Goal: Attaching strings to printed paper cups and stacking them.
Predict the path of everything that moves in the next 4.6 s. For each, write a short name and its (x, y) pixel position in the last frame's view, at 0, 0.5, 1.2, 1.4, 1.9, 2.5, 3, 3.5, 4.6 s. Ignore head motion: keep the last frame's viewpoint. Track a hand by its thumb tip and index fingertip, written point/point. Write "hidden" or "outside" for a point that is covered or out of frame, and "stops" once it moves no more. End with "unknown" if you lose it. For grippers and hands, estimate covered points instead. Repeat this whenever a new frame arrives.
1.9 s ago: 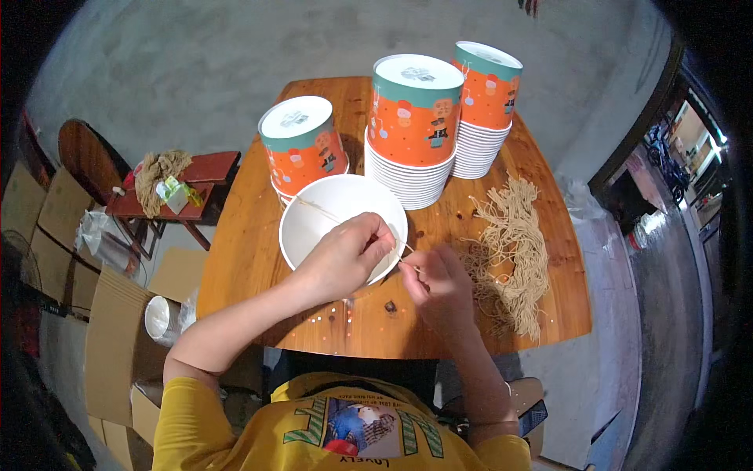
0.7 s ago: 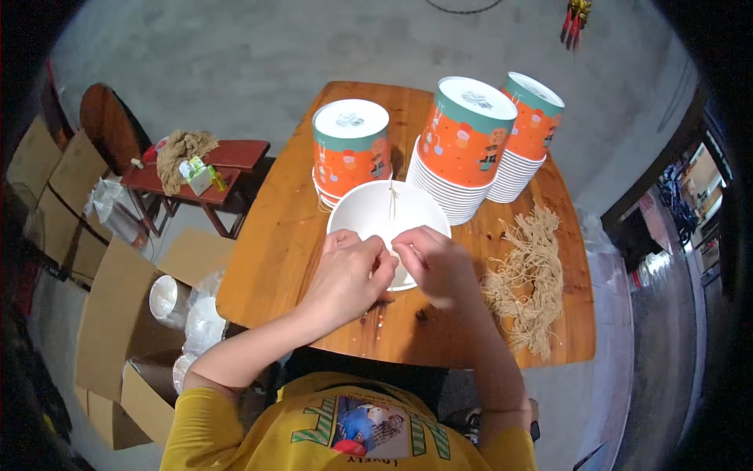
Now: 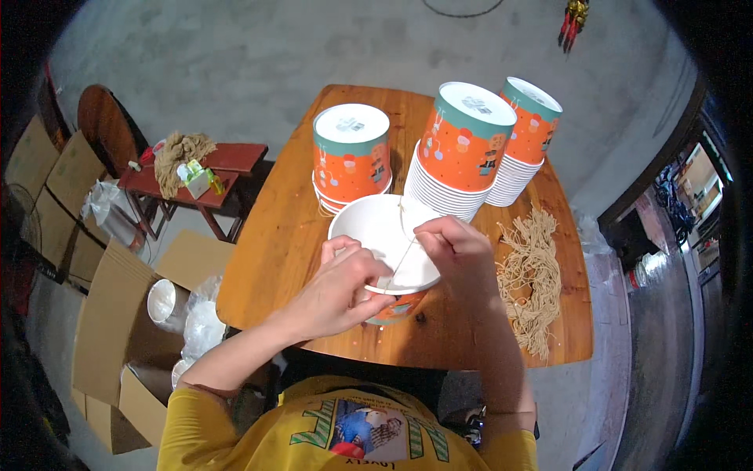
orange and teal printed paper cup: (384, 254) (359, 277) (354, 112) (357, 135) stops
orange and teal printed paper cup: (466, 137) (466, 137) (466, 137) (466, 137) (461, 135) (503, 63) (399, 237) (392, 233) (389, 234)
piece of beige twine: (411, 241) (401, 273) (366, 160) hidden hidden hidden hidden hidden hidden
left hand: (390, 300)/(381, 287) (344, 299)/(339, 285) (256, 184)/(268, 177) (278, 199)/(290, 195) (350, 220)/(358, 214) (444, 201)/(424, 163) (408, 291)/(405, 272) (401, 293)/(408, 270) (324, 237)/(344, 223)
right hand: (422, 237)/(427, 233) (423, 271)/(421, 252) (397, 142)/(394, 150) (389, 174)/(383, 182) (474, 125)/(485, 114) (567, 83)/(576, 81) (508, 293)/(507, 292) (472, 339)/(474, 331) (426, 278)/(423, 276)

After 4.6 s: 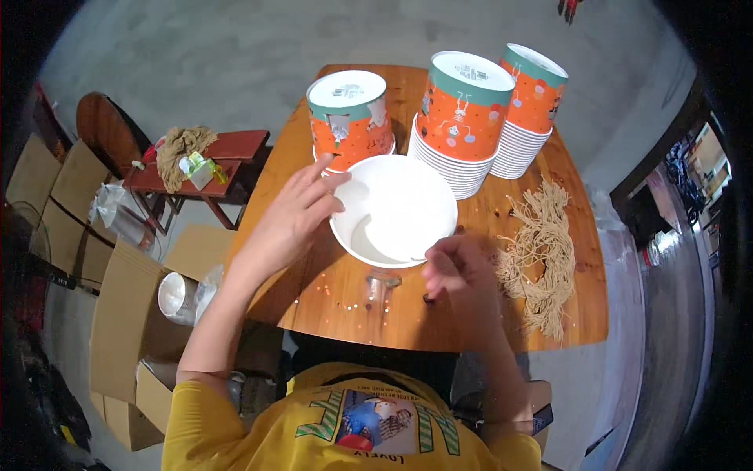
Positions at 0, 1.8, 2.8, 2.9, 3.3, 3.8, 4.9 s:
piece of beige twine: (424, 259) (410, 252) (405, 250) (405, 249) (420, 246) (412, 220) (432, 227)
left hand: (323, 218)/(342, 202) (398, 256)/(408, 235) (407, 235)/(409, 231) (406, 233)/(404, 236) (412, 213)/(404, 211) (416, 235)/(415, 222) (428, 223)/(428, 230)
right hand: (431, 257)/(428, 255) (410, 261)/(419, 258) (407, 250)/(415, 249) (406, 249)/(414, 248) (430, 237)/(437, 233) (413, 219)/(409, 222) (436, 233)/(446, 228)

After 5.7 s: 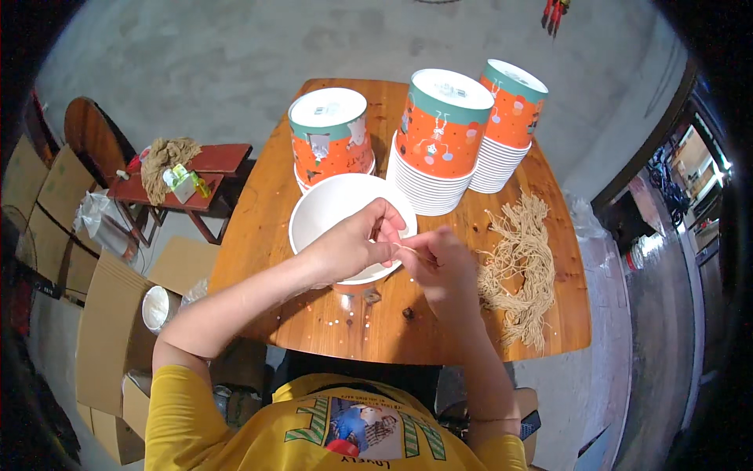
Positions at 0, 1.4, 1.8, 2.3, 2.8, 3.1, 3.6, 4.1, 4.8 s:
piece of beige twine: (404, 246) (407, 254) (406, 247) (411, 254) (407, 259) (409, 260) (408, 259) (407, 253) (412, 258)
left hand: (399, 252)/(401, 234) (401, 254)/(406, 231) (402, 254)/(404, 230) (402, 256)/(404, 234) (396, 256)/(397, 245) (395, 254)/(392, 252) (400, 257)/(403, 247) (401, 262)/(397, 263) (400, 253)/(398, 256)
right hand: (405, 255)/(413, 248) (412, 261)/(419, 256) (418, 258)/(422, 251) (417, 260)/(425, 255) (414, 263)/(422, 262) (416, 267)/(424, 264) (417, 262)/(423, 260) (414, 259)/(416, 255) (413, 266)/(420, 259)

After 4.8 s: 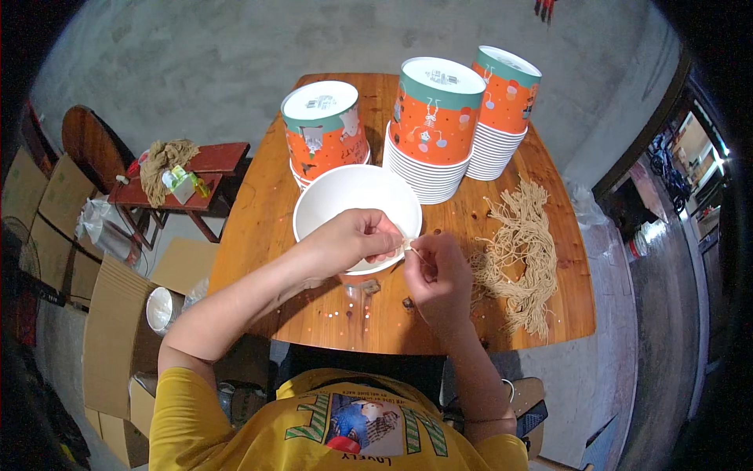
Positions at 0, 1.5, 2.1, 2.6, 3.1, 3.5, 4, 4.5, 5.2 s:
left hand: (397, 242)/(395, 245) (400, 246)/(399, 240) (399, 247)/(400, 237) (400, 240)/(393, 235) (395, 232)/(388, 233) (395, 237)/(393, 223) (391, 239)/(393, 232) stops

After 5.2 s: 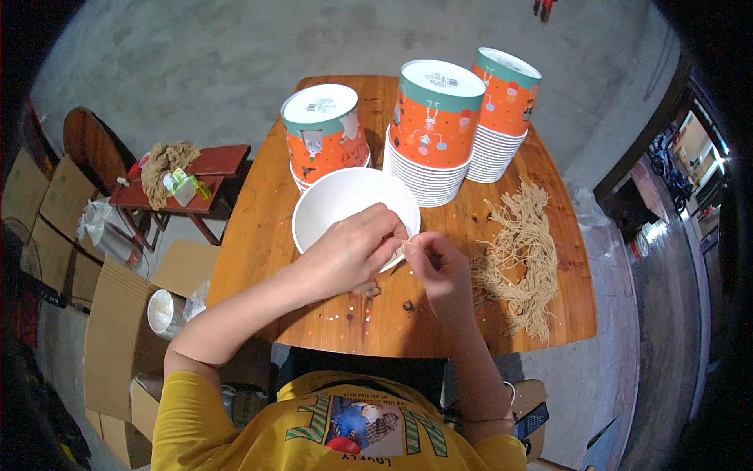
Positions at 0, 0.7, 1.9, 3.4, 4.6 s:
piece of beige twine: (406, 243) (402, 245) (422, 233) (412, 249) (410, 256)
left hand: (397, 245)/(396, 237) (382, 234)/(384, 223) (414, 244)/(416, 251) (408, 258)/(414, 248) (404, 258)/(421, 221)
right hand: (408, 248)/(412, 253) (405, 252)/(410, 254) (436, 218)/(427, 227) (420, 265)/(424, 254) (417, 252)/(424, 257)

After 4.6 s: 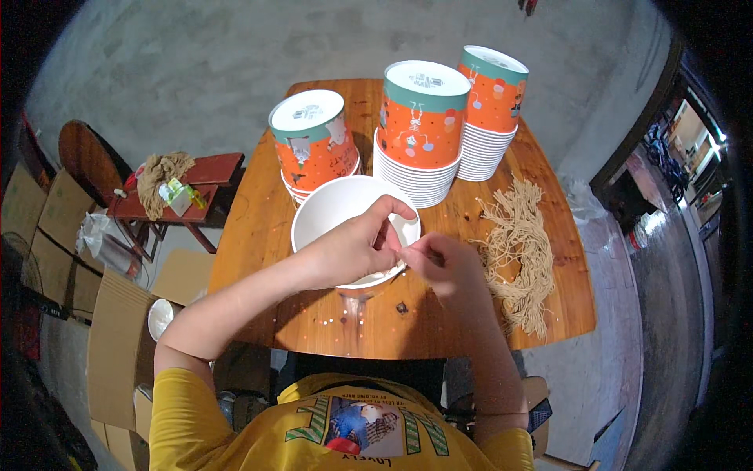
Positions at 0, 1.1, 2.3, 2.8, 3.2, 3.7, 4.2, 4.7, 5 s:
left hand: (393, 260)/(408, 223) (397, 270)/(394, 259) (393, 259)/(392, 255) (387, 262)/(385, 259) (394, 260)/(395, 254) (378, 255)/(393, 236) (397, 267)/(397, 248) (392, 261)/(388, 253) (390, 261)/(388, 256)

